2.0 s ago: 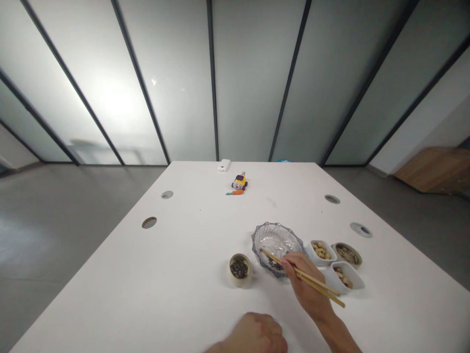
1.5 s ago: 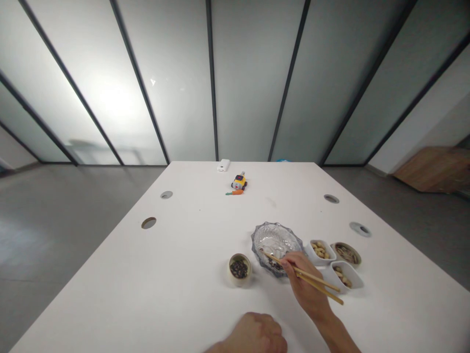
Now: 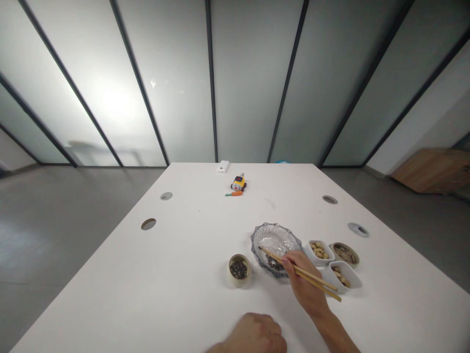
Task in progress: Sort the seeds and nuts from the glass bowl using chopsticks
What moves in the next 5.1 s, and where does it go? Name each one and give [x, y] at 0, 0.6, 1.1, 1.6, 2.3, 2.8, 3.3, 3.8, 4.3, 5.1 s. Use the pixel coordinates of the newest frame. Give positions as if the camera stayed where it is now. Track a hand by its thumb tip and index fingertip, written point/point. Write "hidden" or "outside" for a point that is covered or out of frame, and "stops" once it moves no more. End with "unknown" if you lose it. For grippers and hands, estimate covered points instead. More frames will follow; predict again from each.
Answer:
pair of wooden chopsticks: [301, 272] [303, 270] [300, 271] [302, 271] [318, 270] [320, 270] [313, 272] [319, 271] stops
right hand: [284, 259]/[282, 263] [286, 258]/[283, 261] [283, 260]/[282, 264] [284, 259]/[282, 264] [302, 255]/[298, 265] [300, 256]/[297, 263] [293, 258]/[291, 268] [301, 256]/[298, 267] stops

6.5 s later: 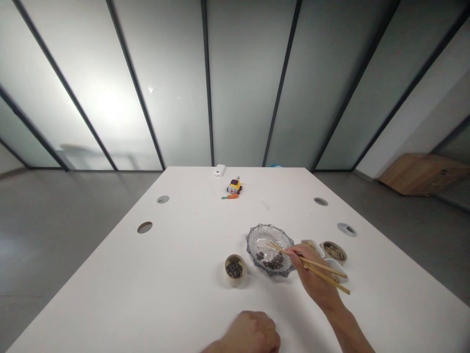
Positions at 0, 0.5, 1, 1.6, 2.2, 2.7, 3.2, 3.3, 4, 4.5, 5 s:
right hand: [289, 252]/[288, 256] [292, 249]/[293, 257] [300, 251]/[297, 255] [295, 251]/[294, 256] [296, 250]/[293, 253] [294, 251]/[292, 253] [295, 251]/[292, 253] [293, 251]/[290, 254] [294, 252]/[294, 257] [291, 253]/[291, 257] [286, 255]/[284, 257]

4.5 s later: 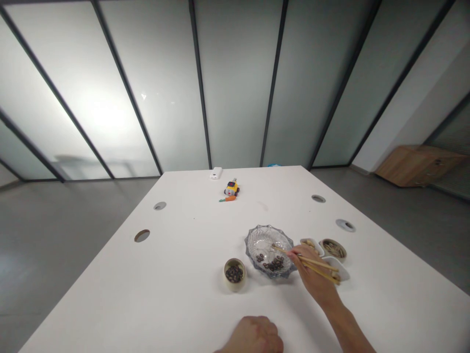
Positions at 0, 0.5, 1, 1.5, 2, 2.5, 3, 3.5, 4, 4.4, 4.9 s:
pair of wooden chopsticks: [307, 263] [301, 264] [304, 264] [297, 268] [306, 266] [299, 267] [308, 269] [309, 271] [295, 271] stops
right hand: [290, 254]/[290, 257] [285, 256]/[283, 258] [287, 255]/[284, 257] [282, 259]/[281, 263] [289, 255]/[287, 258] [282, 257]/[278, 259] [287, 255]/[283, 257] [284, 258]/[280, 264] [276, 261]/[276, 270] stops

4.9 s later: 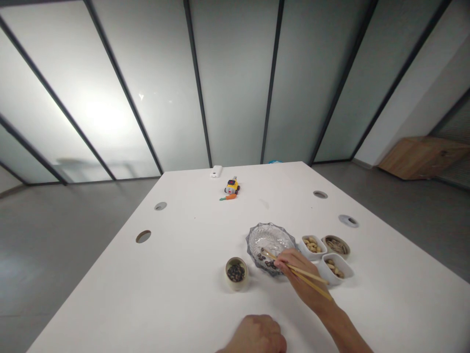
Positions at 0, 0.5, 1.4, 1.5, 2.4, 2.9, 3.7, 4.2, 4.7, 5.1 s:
right hand: [278, 262]/[276, 269] [275, 261]/[274, 271] [278, 259]/[276, 267] [278, 259]/[276, 266] [278, 260]/[274, 265] [276, 261]/[274, 266] [274, 261]/[273, 269] [270, 264]/[268, 268] [281, 256]/[282, 257] [277, 257]/[279, 259]

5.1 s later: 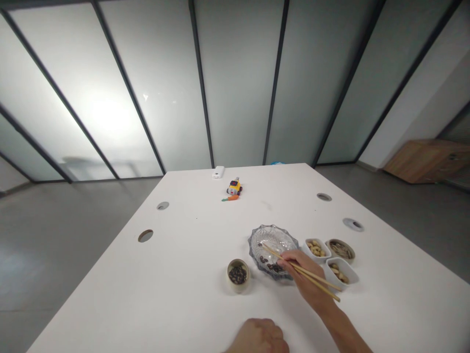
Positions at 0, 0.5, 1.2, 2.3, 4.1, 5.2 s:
pair of wooden chopsticks: [302, 271] [295, 267] [292, 266] [296, 266] [278, 309] [282, 329]
small dark seed: hidden hidden hidden [262, 244] [254, 265] [251, 274]
left hand: outside outside outside outside outside/[283, 352] outside/[283, 352]
right hand: [280, 259]/[282, 262] [278, 260]/[276, 262] [277, 258]/[276, 263] [280, 256]/[279, 262] [267, 305]/[263, 307] [266, 310]/[261, 309]

